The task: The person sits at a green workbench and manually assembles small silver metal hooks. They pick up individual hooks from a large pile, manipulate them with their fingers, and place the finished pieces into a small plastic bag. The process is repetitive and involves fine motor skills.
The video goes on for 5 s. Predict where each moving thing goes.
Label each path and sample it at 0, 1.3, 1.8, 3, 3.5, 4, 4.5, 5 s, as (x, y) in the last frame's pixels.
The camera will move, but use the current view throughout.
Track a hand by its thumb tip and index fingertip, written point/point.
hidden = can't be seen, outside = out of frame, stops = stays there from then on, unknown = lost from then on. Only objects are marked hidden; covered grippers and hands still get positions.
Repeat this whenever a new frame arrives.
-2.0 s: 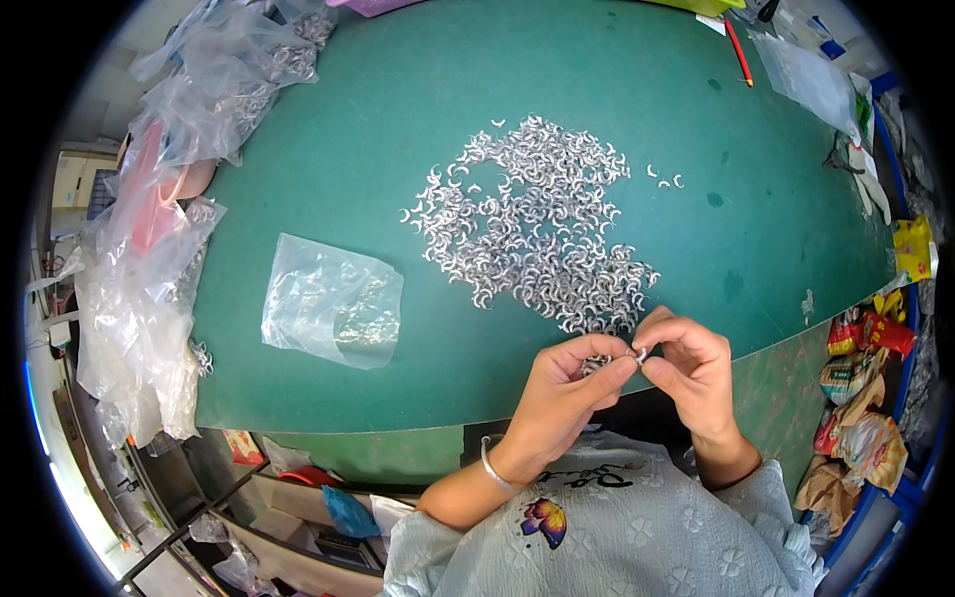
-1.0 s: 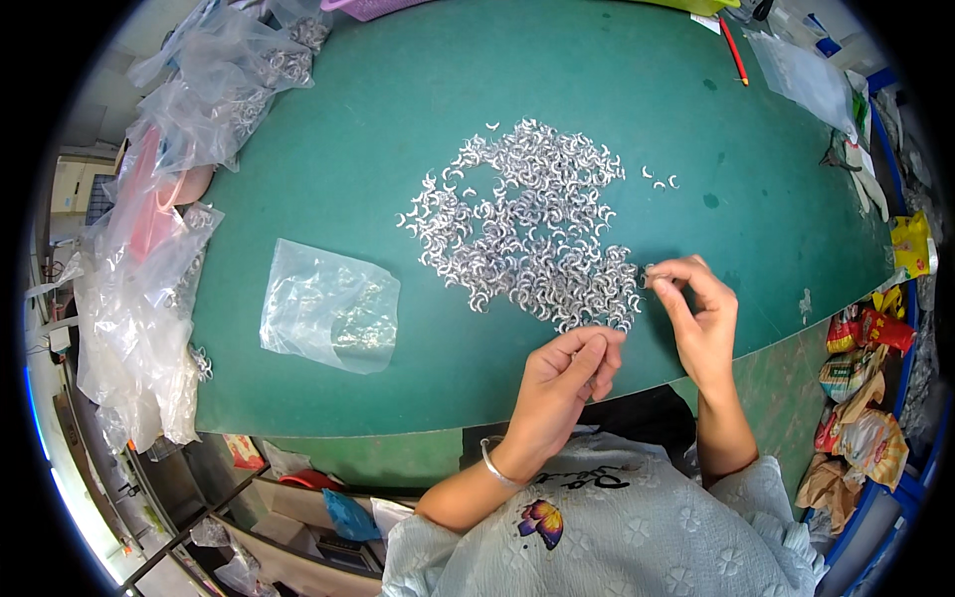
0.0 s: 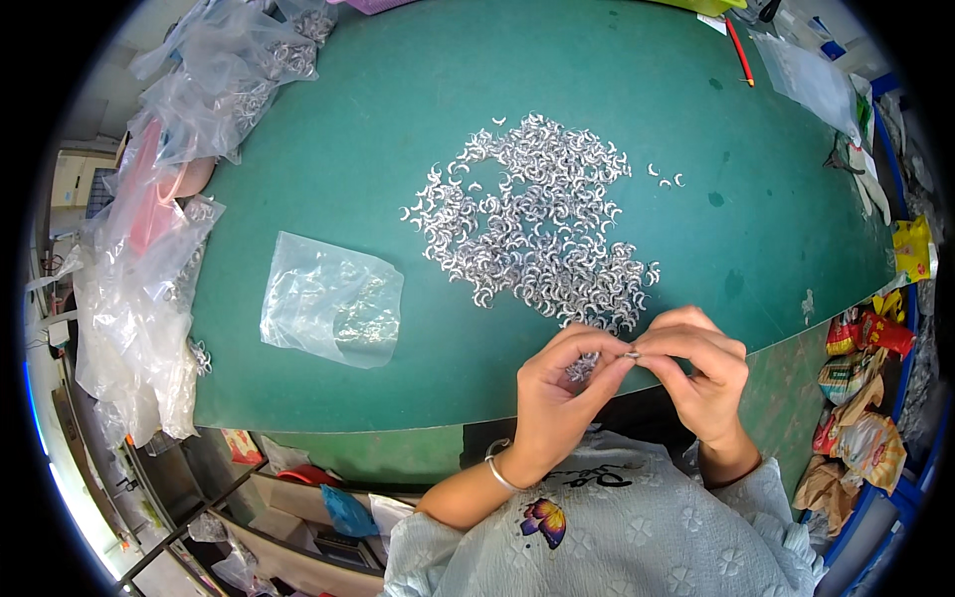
handful of silver hooks: (582, 367) (599, 377) (595, 379) (570, 335) (589, 366) (598, 371) (608, 375) (588, 345)
small silver hook: (654, 272) (654, 271) (650, 276) (650, 317) (645, 345) (639, 354) (626, 375) hidden
left hand: (624, 363)/(625, 349) (596, 339)/(624, 352) (600, 351)/(621, 342) (608, 326)/(605, 304) (632, 354)/(632, 341) (624, 351)/(636, 353) (614, 364)/(614, 374) (626, 342)/(627, 317)
right hand: (639, 356)/(643, 344) (655, 288)/(664, 270) (660, 280)/(662, 273) (651, 324)/(655, 308) (648, 348)/(654, 332) (645, 353)/(643, 349) (663, 280)/(668, 268) (653, 317)/(657, 311)

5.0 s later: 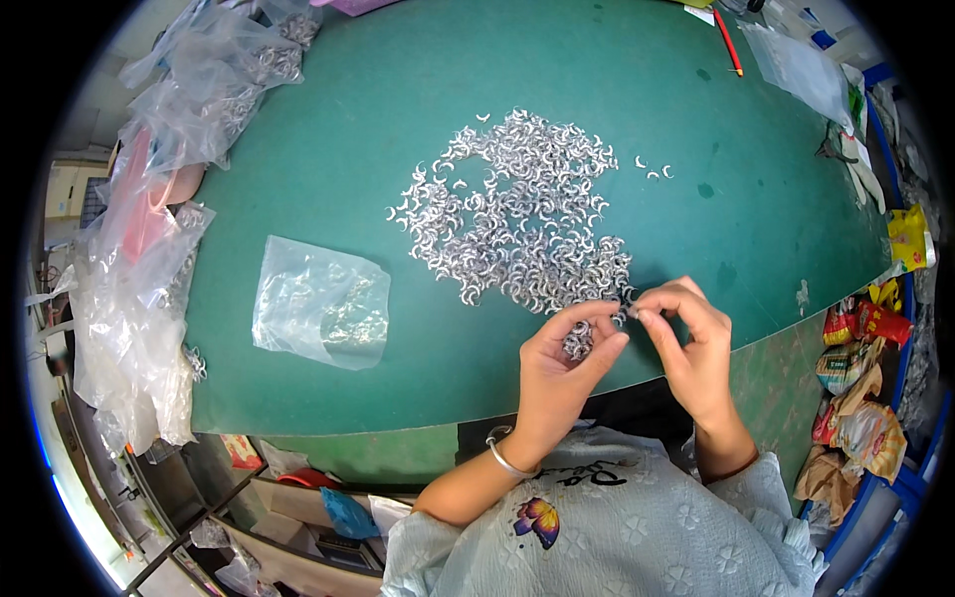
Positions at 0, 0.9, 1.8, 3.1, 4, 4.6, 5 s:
handful of silver hooks: (577, 342) (578, 363) (589, 355) (569, 364) (565, 345) (571, 345) (571, 352)
small silver hook: (631, 310) (633, 346) (629, 352) hidden hidden hidden hidden
small silver hook: hidden hidden hidden hidden (625, 273) (636, 273) (642, 286)
left hand: (616, 338)/(617, 312) (622, 356)/(621, 344) (613, 352)/(622, 354) (613, 354)/(611, 340) (588, 351)/(588, 348) (597, 342)/(605, 333) (597, 340)/(608, 331)
right hand: (644, 312)/(648, 305) (635, 348)/(638, 337) (636, 339)/(638, 334) (624, 353)/(625, 340) (632, 282)/(636, 261) (651, 281)/(651, 272) (654, 288)/(652, 273)

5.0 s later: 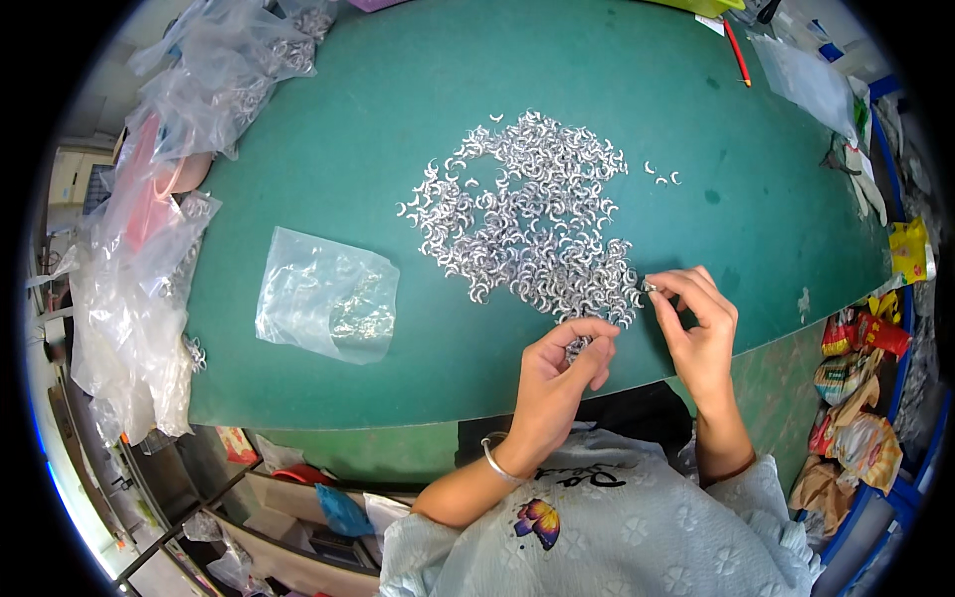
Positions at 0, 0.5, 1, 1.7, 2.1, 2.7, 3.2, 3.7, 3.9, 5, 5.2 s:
handful of silver hooks: (577, 349) (584, 348) (582, 359) (582, 364) (590, 369) (584, 346) (583, 357) (587, 352) (593, 360) (583, 346) (586, 351)
small silver hook: (649, 287) (631, 326) (635, 341) (639, 349) (620, 347) hidden hidden hidden hidden hidden hidden
small silver hook: hidden hidden hidden hidden hidden (645, 303) (635, 341) (627, 343) hidden hidden hidden
left hand: (604, 338)/(615, 329) (618, 346)/(618, 314) (625, 356)/(631, 332) (627, 357)/(626, 347) (604, 342)/(615, 344) (612, 339)/(621, 327) (622, 351)/(625, 338) (617, 349)/(621, 348) (615, 338)/(619, 341) (617, 340)/(615, 331) (623, 346)/(621, 331)
right hand: (660, 289)/(659, 274) (640, 331)/(642, 303) (646, 346)/(639, 323) (641, 347)/(637, 338) (656, 310)/(653, 298) (653, 304)/(658, 297) (639, 344)/(644, 331) (637, 333)/(640, 321) (645, 288)/(648, 272) (630, 335)/(634, 325) (632, 335)/(635, 322)

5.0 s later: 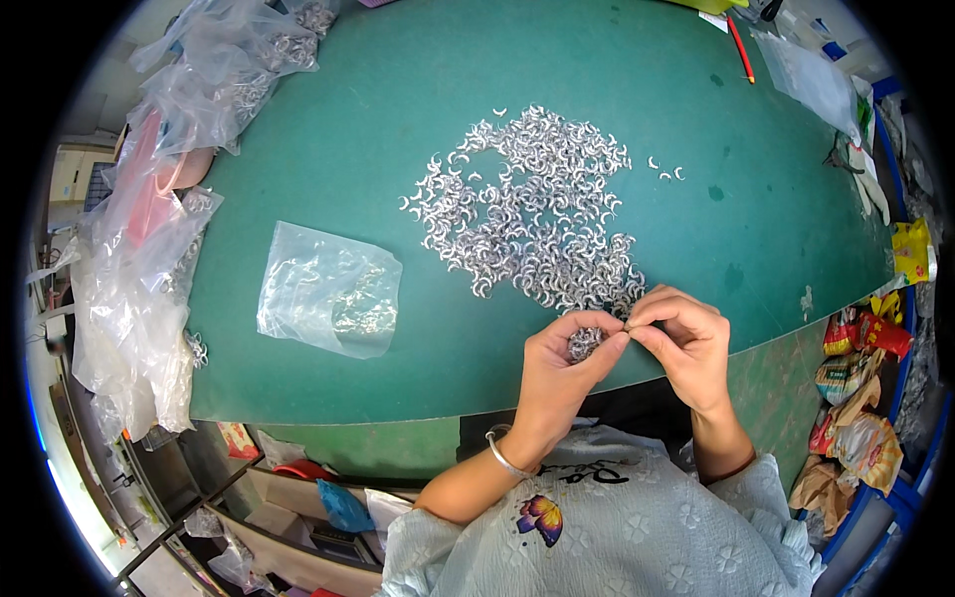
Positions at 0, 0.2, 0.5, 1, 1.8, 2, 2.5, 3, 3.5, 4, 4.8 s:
handful of silver hooks: (585, 343) (588, 348) (583, 355) (588, 361) (583, 341) (582, 345) (583, 357) (584, 366) (583, 367) (573, 342) (565, 350)
small silver hook: (625, 328) (628, 332) (634, 336) (635, 351) hidden hidden hidden hidden hidden hidden hidden
small silver hook: hidden hidden hidden hidden (639, 281) (621, 331) (635, 352) (640, 359) (640, 357) (614, 338) hidden
left hand: (620, 338)/(617, 329) (626, 344)/(624, 328) (626, 349)/(623, 338) (628, 357)/(624, 351) (610, 341)/(618, 324) (618, 346)/(619, 322) (624, 353)/(622, 345) (633, 371)/(626, 360) (632, 372)/(625, 361) (603, 340)/(606, 342) (592, 330)/(612, 335)
right hand: (633, 332)/(636, 322) (634, 333)/(638, 320) (632, 341)/(633, 327) (636, 345)/(637, 341) (647, 291)/(649, 281) (632, 328)/(636, 308) (635, 361)/(634, 342) (640, 360)/(638, 353) (640, 356)/(638, 350) (646, 298)/(648, 268) (665, 280)/(664, 267)

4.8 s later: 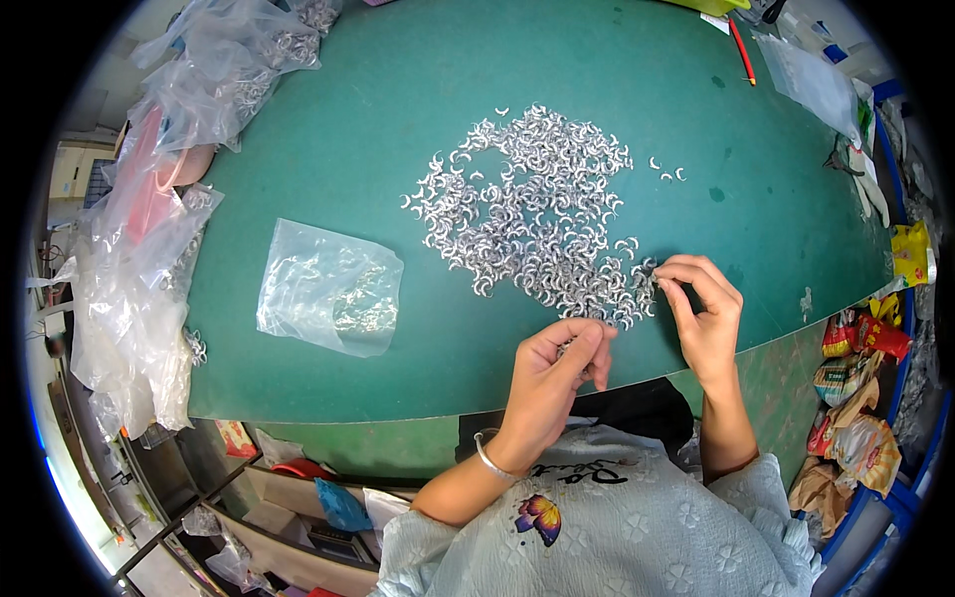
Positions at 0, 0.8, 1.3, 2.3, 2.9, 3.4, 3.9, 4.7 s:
handful of silver hooks: (566, 349) (586, 338) (585, 343) (585, 355) (585, 361) (588, 363) (595, 352) (602, 373)
small silver hook: (654, 278) (642, 314) (631, 325) (635, 335) (638, 339) (640, 345) hidden hidden
small silver hook: hidden hidden hidden hidden hidden hidden (650, 266) (627, 339)
left hand: (593, 330)/(613, 335) (619, 331)/(622, 309) (621, 330)/(623, 317) (622, 346)/(624, 331) (623, 352)/(621, 336) (626, 355)/(625, 341) (619, 357)/(627, 348) (616, 339)/(632, 338)
right hand: (666, 281)/(665, 268) (654, 314)/(657, 288) (643, 329)/(639, 317) (638, 339)/(639, 328) (638, 344)/(640, 330) (638, 349)/(647, 337) (665, 282)/(666, 267) (634, 332)/(633, 327)

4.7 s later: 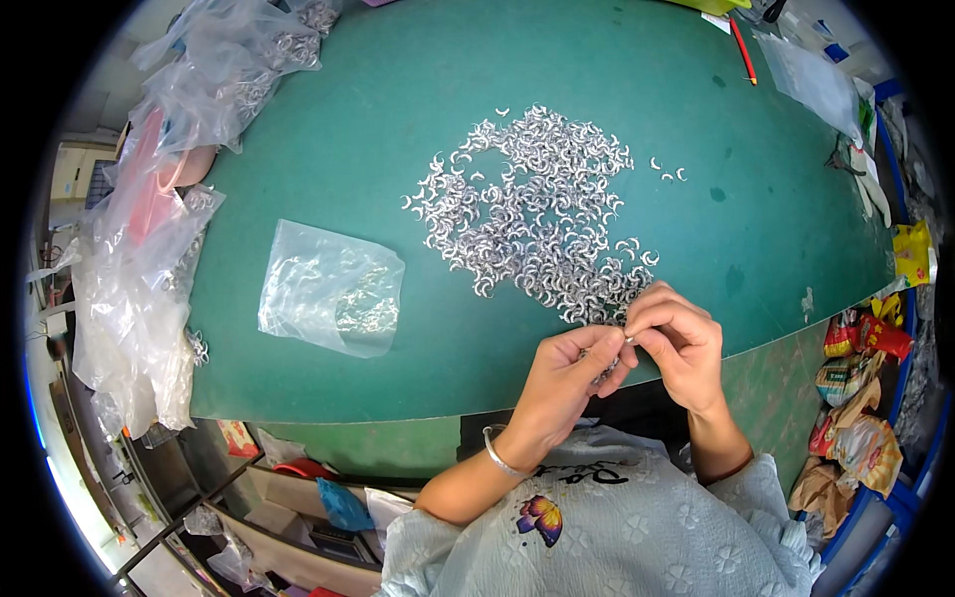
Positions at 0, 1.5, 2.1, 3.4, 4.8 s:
handful of silver hooks: (603, 373) (591, 358) (596, 373) (570, 361) (558, 365)
small silver hook: hidden hidden (630, 255) (623, 345) hidden
left hand: (616, 339)/(633, 338) (624, 359)/(622, 354) (617, 345)/(631, 363) (618, 353)/(614, 347) (562, 328)/(584, 315)
right hand: (634, 332)/(633, 327) (637, 344)/(641, 334) (639, 263)/(643, 244) (627, 349)/(623, 338) (612, 294)/(614, 271)

